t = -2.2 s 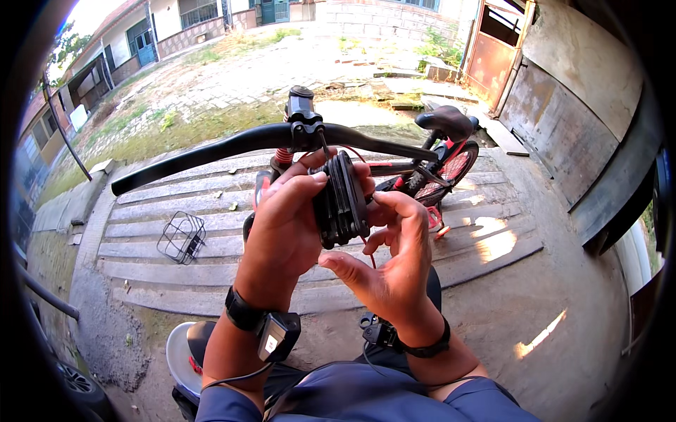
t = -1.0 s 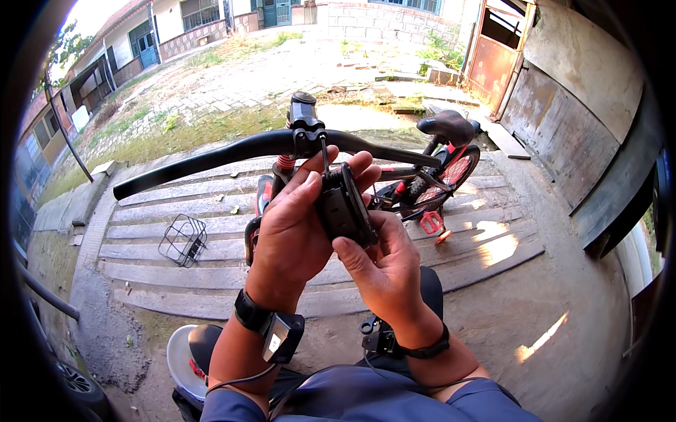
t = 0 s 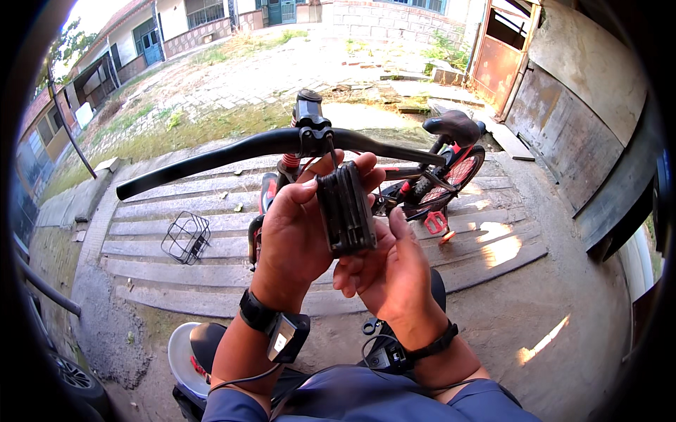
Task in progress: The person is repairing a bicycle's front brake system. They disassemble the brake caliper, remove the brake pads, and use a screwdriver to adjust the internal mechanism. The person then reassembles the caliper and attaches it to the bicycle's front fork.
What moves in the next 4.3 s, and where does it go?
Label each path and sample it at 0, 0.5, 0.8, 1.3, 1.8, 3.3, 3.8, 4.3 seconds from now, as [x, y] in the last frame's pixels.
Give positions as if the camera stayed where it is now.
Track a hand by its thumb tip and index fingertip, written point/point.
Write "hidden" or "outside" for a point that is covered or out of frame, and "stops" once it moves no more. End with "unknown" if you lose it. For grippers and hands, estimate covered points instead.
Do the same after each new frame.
black folding multi-tool: [345, 209] [355, 208] [355, 205] [354, 191] [357, 207] [360, 217] [359, 211] [337, 211]
left hand: [309, 185]/[345, 148] [312, 183]/[349, 151] [304, 167]/[344, 157] [334, 171]/[354, 161] [330, 181]/[353, 156] [325, 169]/[360, 160] [321, 154]/[357, 152] [315, 161]/[353, 164]
right hand: [401, 209]/[349, 221] [402, 212]/[343, 216] [365, 228]/[369, 199] [358, 239]/[349, 214] [336, 261]/[367, 209] [348, 253]/[371, 218] [357, 238]/[360, 209] [348, 225]/[326, 220]

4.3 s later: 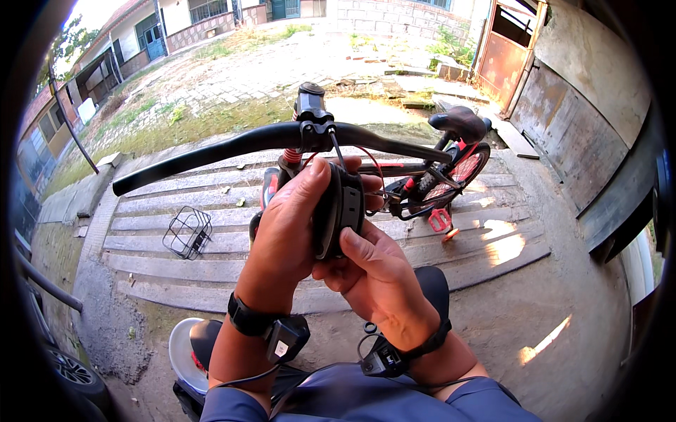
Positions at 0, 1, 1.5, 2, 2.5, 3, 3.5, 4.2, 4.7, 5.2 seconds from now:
black folding multi-tool: [340, 209] [359, 203] [368, 204] [360, 204] [353, 210] [356, 224] [285, 277] [292, 330] [287, 335] [278, 337]
black stem faceplate with bolts: [318, 135] [318, 135] [318, 135] [318, 135] [318, 135] [315, 166] [268, 214] [283, 289] [259, 290] [245, 287]
left hand: [317, 157]/[357, 160] [316, 158]/[349, 164] [337, 172]/[354, 166] [332, 183]/[363, 160] [333, 180]/[363, 168] [343, 197]/[356, 172] [286, 263]/[298, 228] [297, 333]/[308, 322] [291, 336]/[305, 322] [285, 328]/[291, 316]
right hand: [351, 224]/[328, 218] [378, 230]/[369, 186] [366, 244]/[398, 188] [334, 260]/[387, 203] [366, 249]/[351, 234] [399, 236]/[395, 208] [429, 234]/[431, 206] [313, 307]/[303, 281] [298, 304]/[287, 289] [283, 291]/[275, 278]

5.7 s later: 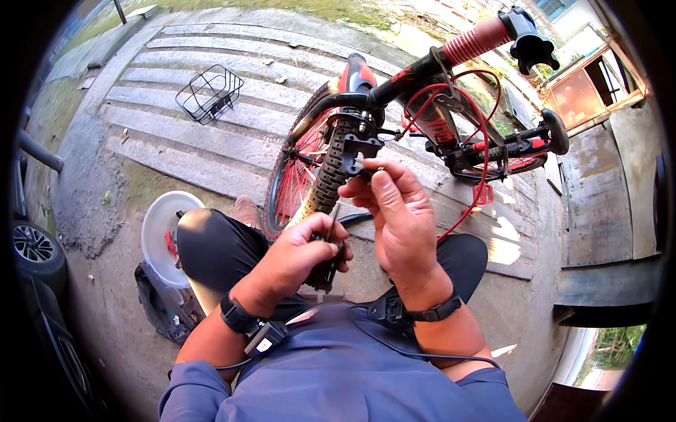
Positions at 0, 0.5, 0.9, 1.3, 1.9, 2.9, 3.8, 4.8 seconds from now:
black folding multi-tool: [324, 264] [274, 241] [217, 260] [190, 267] [190, 281] [189, 267] stops
black handlebar: [357, 218] [357, 218] [357, 218] [357, 218] [357, 218] [357, 218] [357, 218] [338, 236]
black stem faceplate with bolts: [361, 156] [299, 197] [240, 221] [192, 226] [177, 260] [199, 242] stops
left hand: [334, 249]/[343, 237] [272, 191]/[285, 180] [215, 231]/[233, 220] [171, 236]/[188, 218] [172, 264]/[176, 258] [199, 275]/[203, 273] [184, 111]/[191, 98] [173, 131]/[181, 121]
right hand: [381, 176]/[366, 162] [309, 223]/[297, 199] [260, 237]/[233, 222] [196, 245]/[182, 225] [160, 250]/[157, 240] [165, 221]/[161, 194] [340, 242]/[342, 239] [342, 245]/[339, 235]

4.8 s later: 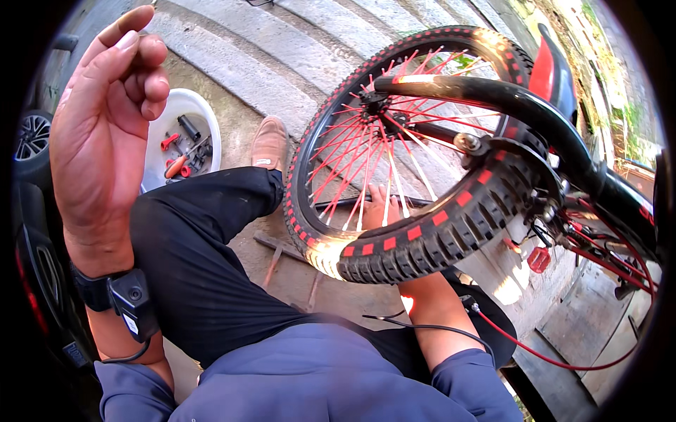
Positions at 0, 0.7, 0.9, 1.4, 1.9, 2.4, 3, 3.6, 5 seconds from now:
black handlebar: [372, 205] [373, 214] [372, 220] [364, 241] [444, 305] outside [569, 298] [115, 163] [137, 142]
left hand: [117, 48]/[153, 15] [116, 45]/[154, 14] [123, 40]/[160, 11] [157, 30]/[186, 5] [214, 27]/[233, 13] [325, 305]/[362, 241] [226, 346]/[218, 329] [136, 197]/[143, 198] [186, 213]/[179, 207]
right hand: [370, 212]/[372, 199] [369, 221]/[368, 213] [371, 221]/[369, 212] [387, 227]/[384, 215] [420, 308]/[420, 298] outside unknown

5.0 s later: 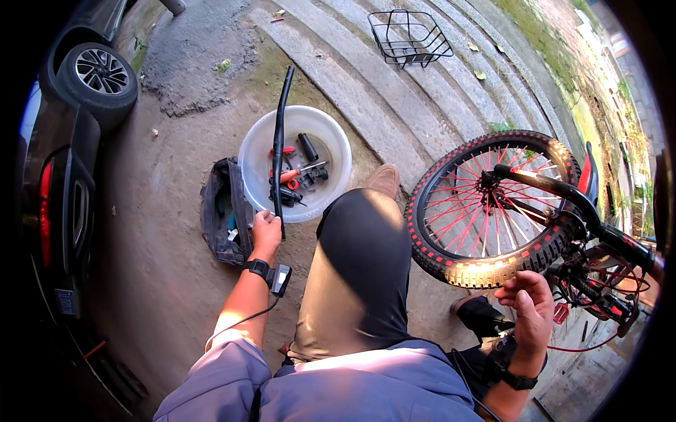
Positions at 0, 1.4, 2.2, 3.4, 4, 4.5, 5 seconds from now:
left hand: [277, 218]/[267, 209] [529, 234]/[529, 230] [514, 229]/[515, 227] stops
right hand: [521, 291]/[520, 273] [558, 335]/[557, 326] [557, 331]/[554, 322] stops

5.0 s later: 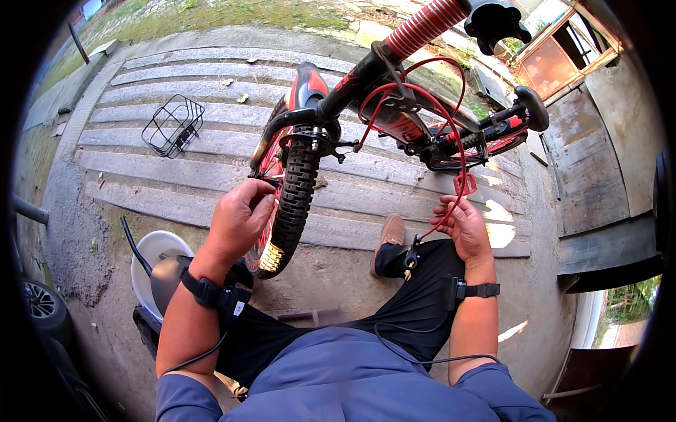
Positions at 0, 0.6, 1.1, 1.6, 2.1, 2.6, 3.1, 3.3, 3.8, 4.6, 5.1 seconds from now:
brake lever with red cable: [411, 258] [411, 258] [411, 258] [385, 278] [310, 300] [288, 305] [286, 300] [286, 300] [286, 297] [302, 277] [349, 266]
right hand: [453, 203]/[443, 198] [453, 203]/[443, 198] [447, 213]/[439, 201] [402, 264]/[392, 259] [385, 277]/[377, 268] [361, 279]/[359, 270] [335, 322]/[334, 267] [333, 326]/[333, 269] [330, 324]/[333, 272] [363, 263]/[360, 256] [394, 236]/[387, 236]

